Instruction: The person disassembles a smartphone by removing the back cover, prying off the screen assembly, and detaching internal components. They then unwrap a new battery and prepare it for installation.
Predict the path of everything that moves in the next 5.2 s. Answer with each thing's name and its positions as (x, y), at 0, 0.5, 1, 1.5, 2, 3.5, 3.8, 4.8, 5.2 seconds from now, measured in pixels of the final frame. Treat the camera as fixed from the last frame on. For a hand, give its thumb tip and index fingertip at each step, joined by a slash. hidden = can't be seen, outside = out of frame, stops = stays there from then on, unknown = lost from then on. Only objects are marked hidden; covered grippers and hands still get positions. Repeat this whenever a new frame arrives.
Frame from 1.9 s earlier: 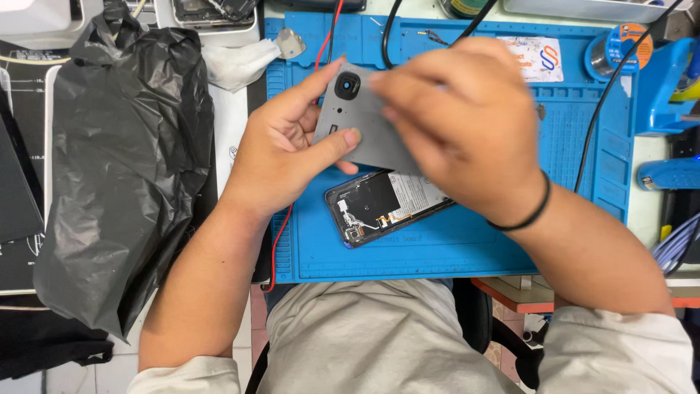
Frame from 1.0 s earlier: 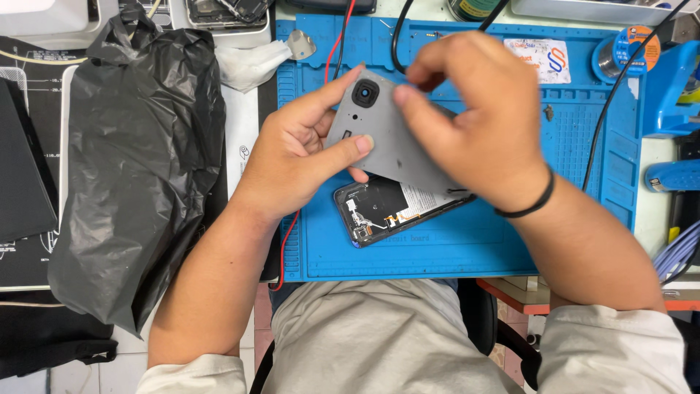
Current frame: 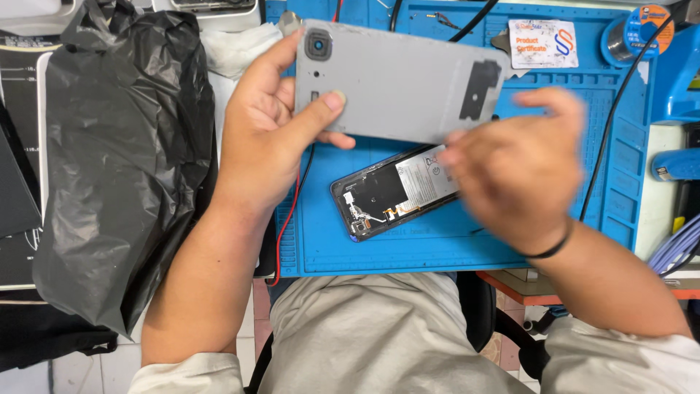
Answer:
gray phone back cover: (398, 83) (416, 79) (419, 81) (409, 73) (400, 65) (393, 78) (386, 94) (338, 96) (338, 96)
red and black multimeter leads: (300, 181) (300, 181) (300, 181) (300, 181) (300, 181) (300, 181) (269, 107) (253, 205) (275, 94)
left hand: (337, 97)/(314, 24) (342, 99)/(318, 22) (360, 119)/(308, 7) (353, 113)/(305, 7) (335, 99)/(304, 11) (315, 142)/(301, 45) (275, 106)/(272, 101) (273, 69)/(265, 100) (294, 72)/(288, 83)
right hand: (451, 155)/(481, 174) (507, 109)/(519, 53) (486, 146)/(497, 34) (469, 141)/(497, 42) (524, 78)/(538, 40) (473, 61)/(477, 49) (493, 86)/(483, 69) (462, 90)/(459, 87) (477, 130)/(474, 116)

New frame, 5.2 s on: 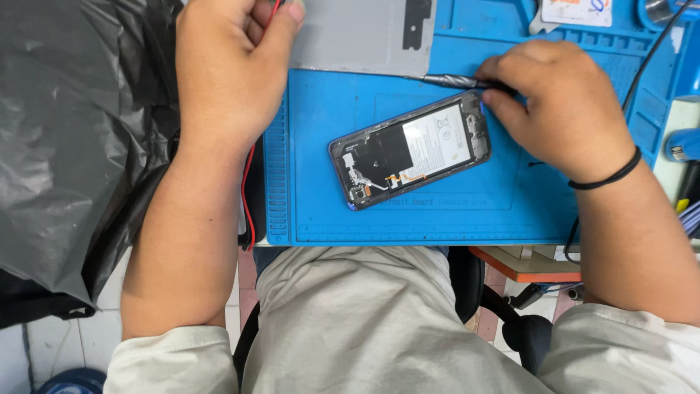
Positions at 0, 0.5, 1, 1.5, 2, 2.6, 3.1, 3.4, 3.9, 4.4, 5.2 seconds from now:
gray phone back cover: (350, 33) (350, 33) (350, 33) (361, 23) (359, 15) outside stops
silver precision screwdriver: (462, 82) (516, 73) (521, 66) (480, 58) (487, 100) (477, 74) (498, 48) (566, 64) stops
red and black multimeter leads: (271, 16) outside outside outside stops
left hand: (292, 6)/(285, 19) (282, 4)/outside (291, 14)/outside (349, 80)/outside (340, 74)/(328, 13) (343, 64)/outside (376, 67)/(372, 38) (376, 63)/(368, 34) (374, 65)/(365, 37) (373, 70)/(366, 39) (413, 191)/(417, 123)
right hand: (491, 94)/(490, 77) (544, 87)/(546, 71) (538, 78)/(545, 66) (494, 70)/(494, 59) (504, 120)/(497, 95) (505, 87)/(498, 69) (483, 90)/(483, 73) (406, 85)/(405, 69) (427, 60)/(425, 39) (406, 78)/(404, 53) (404, 91)/(414, 59)

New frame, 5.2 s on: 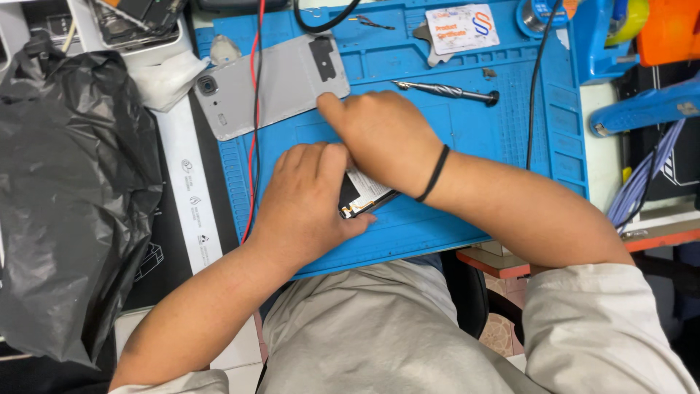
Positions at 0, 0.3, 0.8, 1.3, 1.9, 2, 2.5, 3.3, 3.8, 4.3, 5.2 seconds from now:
blue-framed smartphone: (358, 188) (365, 182) (356, 148) (318, 93) (254, 76) (258, 76) (269, 97) (273, 119) (277, 119) (276, 113) (266, 98)
left hand: (367, 220)/(348, 165) (364, 218)/(349, 169) (347, 185)/(339, 128) (308, 104)/(316, 90) (266, 82)/(258, 56) (271, 86)/(262, 58) (285, 109)/(261, 79) (295, 128)/(270, 99) (297, 130)/(271, 103) (298, 128)/(267, 99) (299, 121)/(263, 93)
right hand: (342, 139)/(341, 114) (380, 112)/(367, 88) (399, 145)/(393, 105) (333, 122)/(322, 90) (335, 156)/(315, 113) (334, 160)/(317, 118) (329, 177)/(317, 153) (332, 187)/(321, 168) (332, 186)/(324, 166) (337, 176)/(333, 162) (409, 77)/(423, 30)

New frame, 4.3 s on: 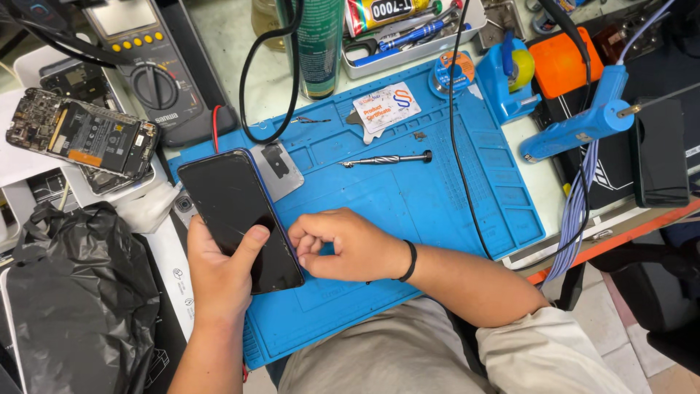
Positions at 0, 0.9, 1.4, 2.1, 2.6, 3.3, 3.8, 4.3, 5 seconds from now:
blue-framed smartphone: (241, 221) (232, 213) (217, 214) (202, 215) (207, 219) (218, 213) (224, 212) (224, 203) (243, 208)
SIM ejector pin: hidden hidden hidden (289, 238) (276, 255) (330, 202) hidden hidden hidden
left hand: (263, 227)/(234, 206) (261, 224)/(228, 204) (245, 220)/(214, 201) (226, 228)/(204, 201) (235, 230)/(208, 206) (244, 213)/(211, 192) (251, 219)/(215, 196) (260, 215)/(220, 189) (278, 216)/(237, 203)
right hand: (304, 262)/(298, 249) (354, 161)/(356, 122) (281, 130)/(278, 117) (307, 232)/(301, 230) (287, 251)/(273, 247) (349, 203)/(354, 198) unknown

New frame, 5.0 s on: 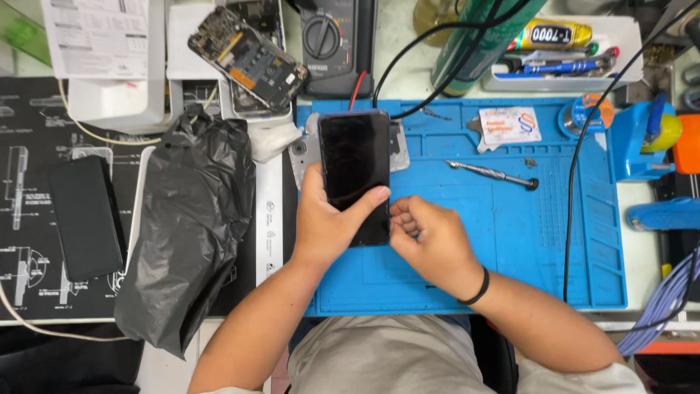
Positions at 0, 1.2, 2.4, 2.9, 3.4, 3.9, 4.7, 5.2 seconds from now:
blue-framed smartphone: (355, 175) (349, 176) (343, 174) (351, 172) (353, 183) (357, 184) (365, 188) (382, 198)
silver precision screwdriver: (493, 174) (493, 174) (474, 176) (503, 181) stops
left hand: (384, 192)/(350, 169) (375, 187)/(344, 166) (371, 188)/(340, 159) (377, 191)/(346, 162) (381, 200)/(350, 163) (386, 209)/(352, 169) (391, 214)/(357, 176) (404, 235)/(372, 184)
right hand: (393, 228)/(395, 214) (406, 226)/(392, 217) (484, 189)/(486, 175) (444, 208)/(442, 192) (396, 242)/(390, 227) (396, 250)/(394, 233) (398, 253)/(397, 237) (407, 253)/(405, 208)

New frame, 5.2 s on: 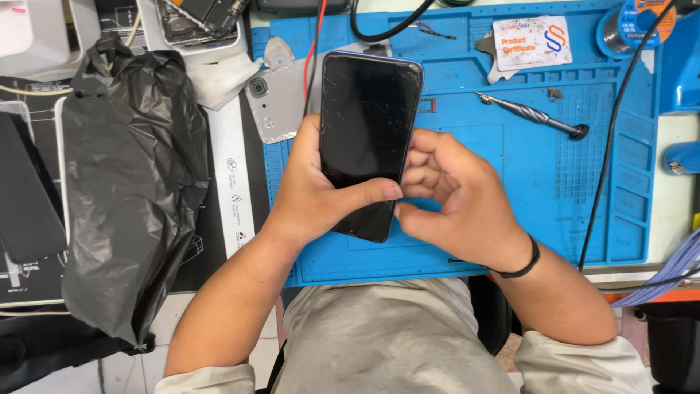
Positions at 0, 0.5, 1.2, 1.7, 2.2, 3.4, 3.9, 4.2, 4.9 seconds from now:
blue-framed smartphone: (366, 142) (381, 155) (395, 157) (396, 152) (390, 163) (405, 125) (343, 90) (346, 87) (382, 91)
left hand: (394, 190)/(354, 124) (404, 210)/(371, 143) (403, 185)/(362, 83) (415, 209)/(371, 84) (403, 202)/(385, 104) (401, 189)/(316, 73) (410, 128)/(308, 36) (404, 130)/(307, 32) (417, 121)/(332, 15)
right hand: (399, 210)/(396, 154) (422, 185)/(449, 81) (454, 158)/(469, 117) (442, 181)/(453, 147) (441, 195)/(442, 154) (483, 204)/(521, 153) (429, 190)/(443, 167) (427, 186)/(434, 164) (409, 182)/(413, 158)

